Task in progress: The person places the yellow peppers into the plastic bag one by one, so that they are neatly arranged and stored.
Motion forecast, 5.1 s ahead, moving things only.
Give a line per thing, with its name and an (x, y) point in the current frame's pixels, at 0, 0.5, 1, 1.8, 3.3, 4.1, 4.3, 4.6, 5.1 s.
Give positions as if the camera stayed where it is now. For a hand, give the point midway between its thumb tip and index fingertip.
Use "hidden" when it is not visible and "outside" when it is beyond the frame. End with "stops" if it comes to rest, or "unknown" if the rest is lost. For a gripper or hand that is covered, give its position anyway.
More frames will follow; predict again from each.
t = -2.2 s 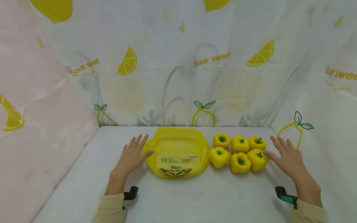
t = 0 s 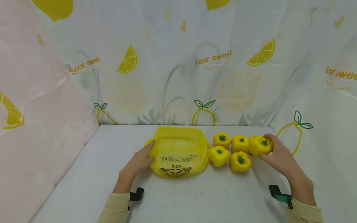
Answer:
yellow bell pepper: (260, 146) (251, 143) (232, 138) (206, 137) (172, 142) (166, 139) stops
right hand: (258, 145) (249, 142) (230, 138) (204, 138) (171, 142) (165, 138) (166, 137) (173, 139) (192, 140)

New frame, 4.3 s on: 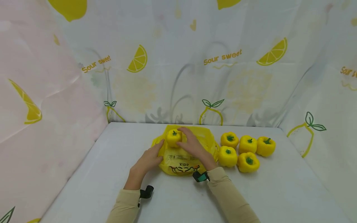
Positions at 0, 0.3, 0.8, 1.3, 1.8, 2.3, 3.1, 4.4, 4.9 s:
yellow bell pepper: (228, 156) (228, 156) (228, 156) (228, 156) (226, 156) (226, 154) (212, 141) (194, 144) (191, 139)
right hand: (174, 136) (181, 138) (200, 139) (216, 146) (222, 154) (222, 151) (208, 141) (191, 143) (188, 137)

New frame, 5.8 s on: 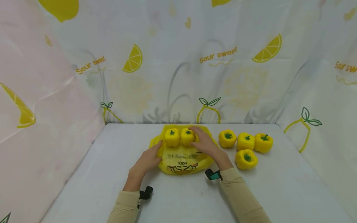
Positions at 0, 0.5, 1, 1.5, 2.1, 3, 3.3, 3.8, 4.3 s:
yellow bell pepper: (246, 159) (246, 159) (246, 159) (246, 159) (246, 159) (241, 160) (239, 159) (231, 154) (225, 143)
right hand: (186, 135) (197, 136) (212, 135) (222, 142) (239, 152) (239, 159) (238, 159) (228, 153) (221, 142)

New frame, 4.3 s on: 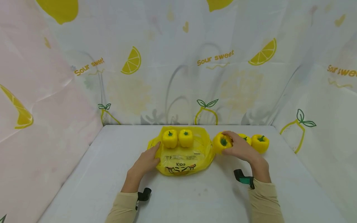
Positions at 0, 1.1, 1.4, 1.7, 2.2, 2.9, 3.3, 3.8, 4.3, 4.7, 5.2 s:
yellow bell pepper: (222, 144) (202, 137) stops
right hand: (219, 143) (200, 136) (199, 137) (197, 138) (198, 139) (206, 135) (214, 135) (218, 138) stops

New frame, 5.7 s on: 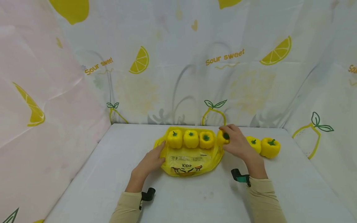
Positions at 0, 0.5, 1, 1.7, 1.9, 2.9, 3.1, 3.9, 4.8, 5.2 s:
yellow bell pepper: (224, 138) (213, 142) (201, 149) (189, 157) (186, 157) (173, 154) stops
right hand: (220, 137) (209, 141) (196, 149) (184, 157) (183, 157) (171, 156) (171, 156) (196, 143) (233, 136) (239, 140)

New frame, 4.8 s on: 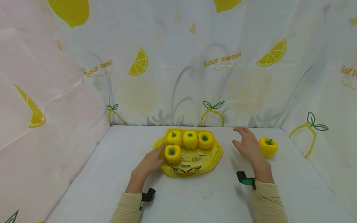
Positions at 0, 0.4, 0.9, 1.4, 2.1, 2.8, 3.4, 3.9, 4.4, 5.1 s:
yellow bell pepper: (248, 146) (248, 146) (246, 146) (246, 147) (234, 146) (219, 139) (196, 154) (192, 153) stops
right hand: (232, 136) (237, 140) (243, 144) (243, 144) (231, 144) (216, 139) (194, 153) (191, 153) (188, 152) (197, 147)

